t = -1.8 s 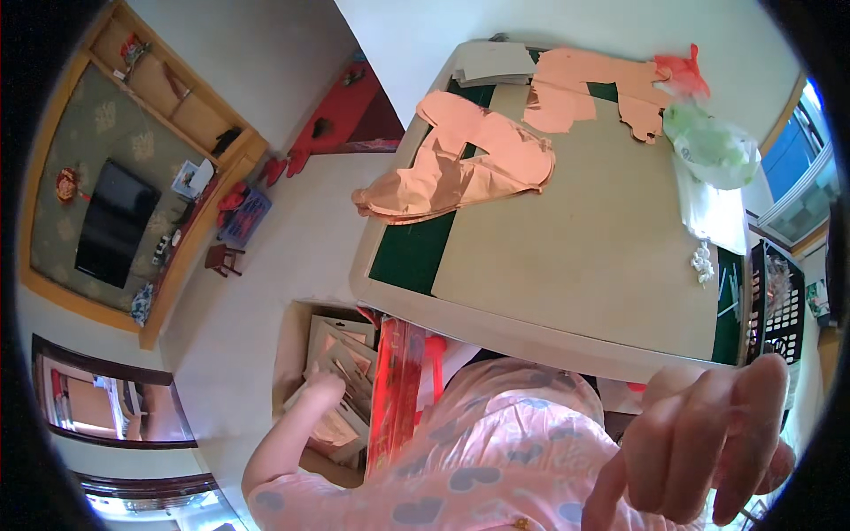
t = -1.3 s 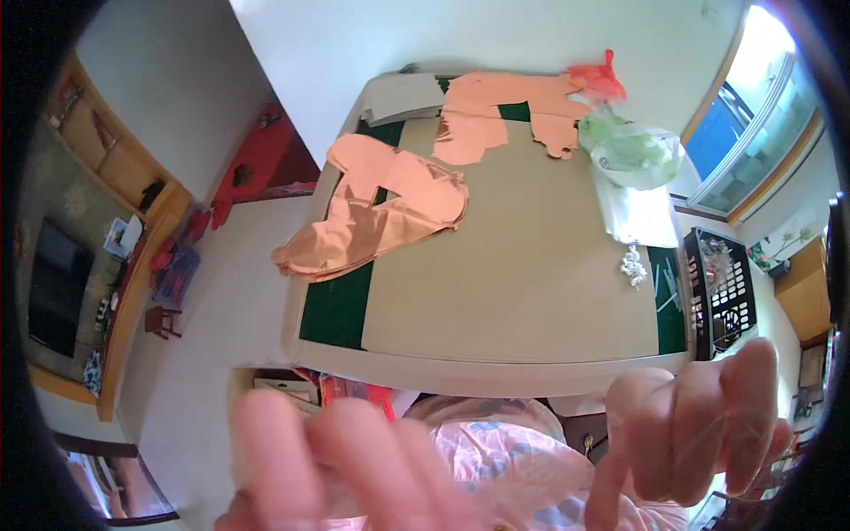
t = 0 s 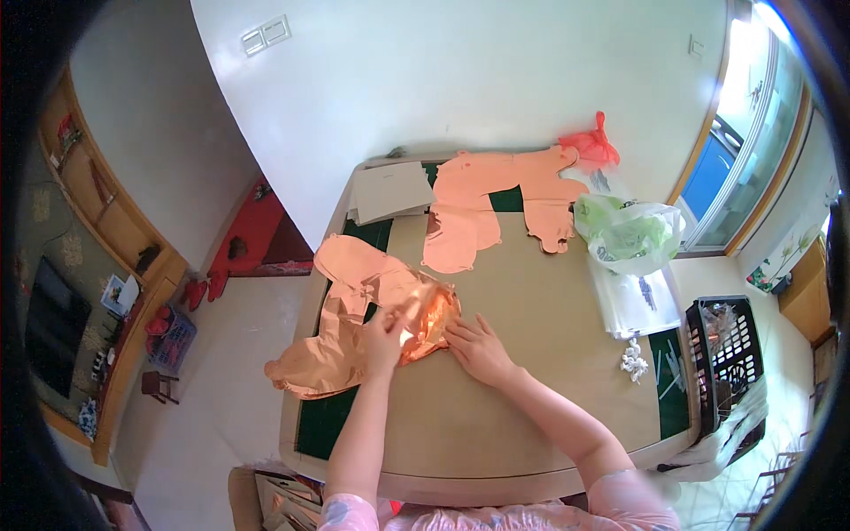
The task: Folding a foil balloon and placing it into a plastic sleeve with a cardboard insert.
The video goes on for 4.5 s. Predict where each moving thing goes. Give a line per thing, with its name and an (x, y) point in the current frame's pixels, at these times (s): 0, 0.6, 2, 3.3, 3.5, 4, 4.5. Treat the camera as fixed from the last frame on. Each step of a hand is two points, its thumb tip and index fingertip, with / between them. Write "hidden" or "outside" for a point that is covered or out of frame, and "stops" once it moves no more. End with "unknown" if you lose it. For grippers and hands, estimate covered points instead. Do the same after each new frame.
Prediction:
rose-gold letter A foil balloon: (372, 319) (475, 346) (519, 349) (533, 351) (533, 351) (500, 364) (486, 368)
rose-gold letter Y foil balloon: (547, 196) (547, 196) (553, 196) (591, 127) (583, 129) (570, 308) (548, 360)
left hand: (402, 314)/(396, 307) (533, 418)/(542, 414) (495, 437)/(510, 399) (552, 267)/(547, 244) (550, 268)/(548, 240) (482, 412)/(485, 386) (475, 417)/(477, 387)
right hand: (457, 347)/(450, 332) (557, 300)/(547, 287) (550, 221)/(555, 223) (626, 113)/(624, 112) (610, 137)/(610, 138) (565, 367)/(567, 361) (533, 406)/(537, 384)

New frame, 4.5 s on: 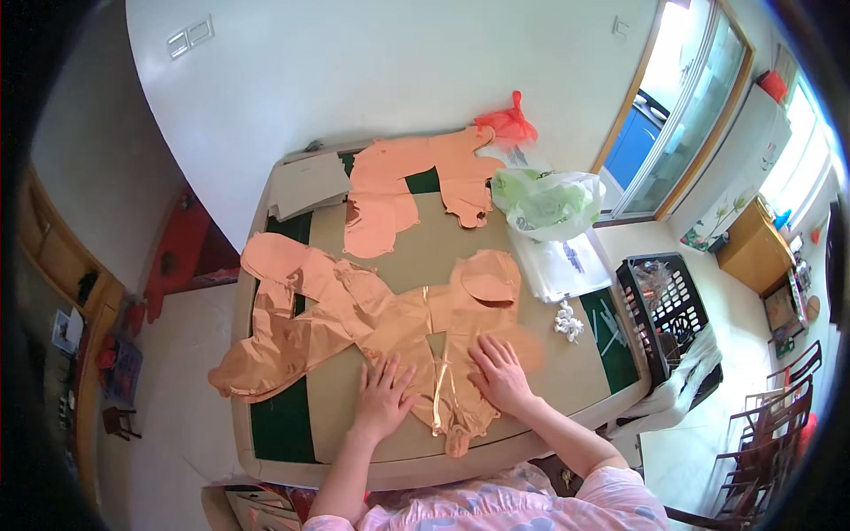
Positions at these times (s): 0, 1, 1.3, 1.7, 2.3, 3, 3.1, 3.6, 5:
rose-gold letter A foil balloon: (418, 348) (393, 346) (392, 339) (387, 339) (393, 355) (381, 340) stops
rose-gold letter Y foil balloon: (478, 332) (460, 331) (462, 328) (456, 334) (459, 341) (454, 355) stops
rose-gold letter L foil balloon: (376, 192) (376, 192) (376, 192) (376, 192) (376, 192) (379, 190) (379, 190) (382, 190) (369, 164)
left hand: (416, 398)/(412, 368) (420, 398)/(416, 371) (411, 398)/(403, 365) (407, 398)/(397, 365) (384, 314)/(381, 284) (379, 236)/(381, 230) (379, 234)/(380, 229) (375, 256)/(378, 250) (357, 125)/(372, 91)
right hand: (471, 378)/(470, 356) (456, 341)/(453, 317) (454, 362)/(447, 336) (445, 368)/(439, 341) (446, 300)/(441, 276) (414, 244)/(406, 231) (412, 245)/(404, 232) (416, 250)/(402, 239) (425, 211)/(421, 189)

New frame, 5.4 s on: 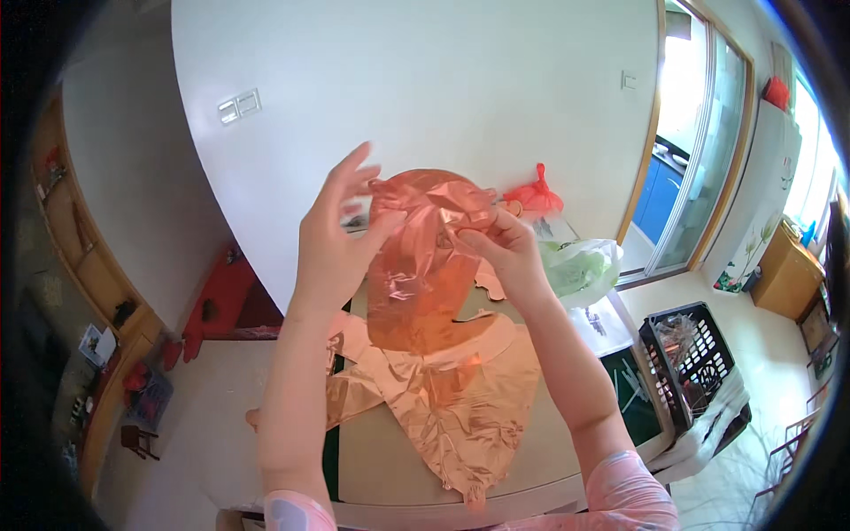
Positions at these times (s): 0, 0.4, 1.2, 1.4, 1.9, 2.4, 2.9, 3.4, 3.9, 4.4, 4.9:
rose-gold letter L foil balloon: (422, 259) (455, 349) (486, 401) (466, 387) (467, 393) (474, 402) (475, 402) (479, 391) (474, 387) (473, 384) (468, 380)
left hand: (399, 216)/(380, 155) (428, 277)/(430, 262) (464, 449)/(470, 434) (470, 462)/(475, 450) (463, 465)/(468, 455) (431, 458)/(434, 441) (438, 452)/(441, 436) (493, 445)/(504, 427) (483, 434)/(485, 413) stops
right hand: (460, 237)/(457, 224) (493, 279)/(492, 261) (500, 319)/(494, 309) (501, 343)/(494, 328) (505, 377)/(501, 359) (511, 403)/(508, 386) (512, 403)/(508, 387) (512, 403)/(507, 386) (512, 404)/(507, 387) (524, 382)/(526, 378) (496, 415)/(492, 393)

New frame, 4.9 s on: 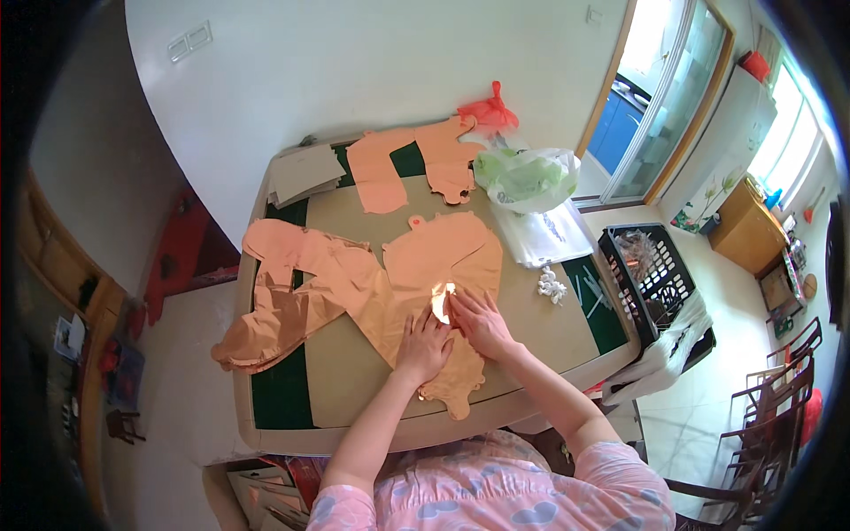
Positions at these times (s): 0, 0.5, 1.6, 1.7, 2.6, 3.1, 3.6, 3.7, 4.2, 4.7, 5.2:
rose-gold letter A foil balloon: (385, 316) (380, 307) (372, 297) (379, 295) (378, 298) (374, 301) (397, 303) (417, 274) (418, 281) (415, 300) (436, 311)
rose-gold letter L foil balloon: (432, 279) (431, 271) (424, 266) (426, 261) (415, 253) (413, 256) hidden hidden hidden hidden hidden
left hand: (450, 341)/(449, 317) (444, 292)/(441, 273) (448, 297)/(441, 274) (450, 297)/(444, 275) (448, 293)/(437, 272) (449, 296)/(437, 272) (450, 298)/(438, 273) (449, 299)/(438, 275) (443, 293)/(433, 273) (447, 317)/(439, 294) (444, 320)/(436, 297)
right hand: (462, 320)/(456, 298) (459, 325)/(451, 302) (461, 248)/(457, 243) (478, 241)/(472, 234) (441, 268)/(431, 250) (474, 265)/(489, 248) (476, 255)/(472, 254) (472, 267)/(468, 256) (453, 293)/(445, 273) (453, 293)/(444, 273) (485, 340)/(461, 325)

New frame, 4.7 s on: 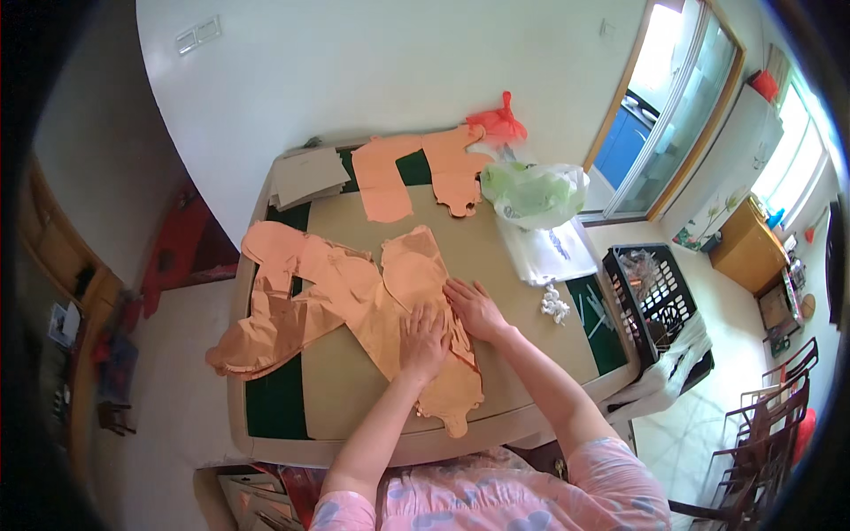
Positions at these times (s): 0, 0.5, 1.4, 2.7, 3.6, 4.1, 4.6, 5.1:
rose-gold letter A foil balloon: (418, 319) (424, 325) (424, 325) stops
left hand: (448, 332)/(440, 308) (444, 335)/(437, 311) (447, 336)/(439, 311) (409, 299)/(407, 284) (429, 317)/(417, 292) (415, 324)/(406, 299) (415, 393)/(409, 359) (408, 376)/(402, 343)
right hand: (455, 308)/(446, 287) (485, 358)/(461, 341) (448, 310)/(443, 288) (443, 304)/(441, 282) (436, 302)/(434, 280) stops

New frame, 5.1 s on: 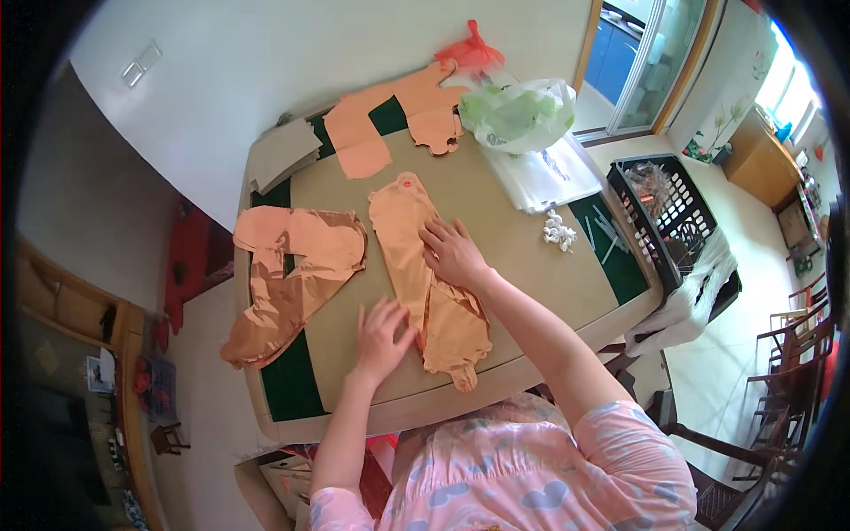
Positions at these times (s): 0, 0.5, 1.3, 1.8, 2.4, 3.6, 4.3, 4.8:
left hand: (414, 331)/(402, 298) (411, 268)/(390, 245) (429, 373)/(414, 337) (453, 388)/(449, 364) (410, 266)/(391, 245) (423, 284)/(409, 250) (430, 278)/(416, 246) (433, 282)/(420, 247)
right hand: (427, 251)/(425, 231) (430, 251)/(424, 229) (428, 250)/(423, 231) (430, 249)/(423, 228) (427, 252)/(424, 229) (430, 258)/(427, 234) (416, 194)/(413, 178) (319, 150)/(329, 148)

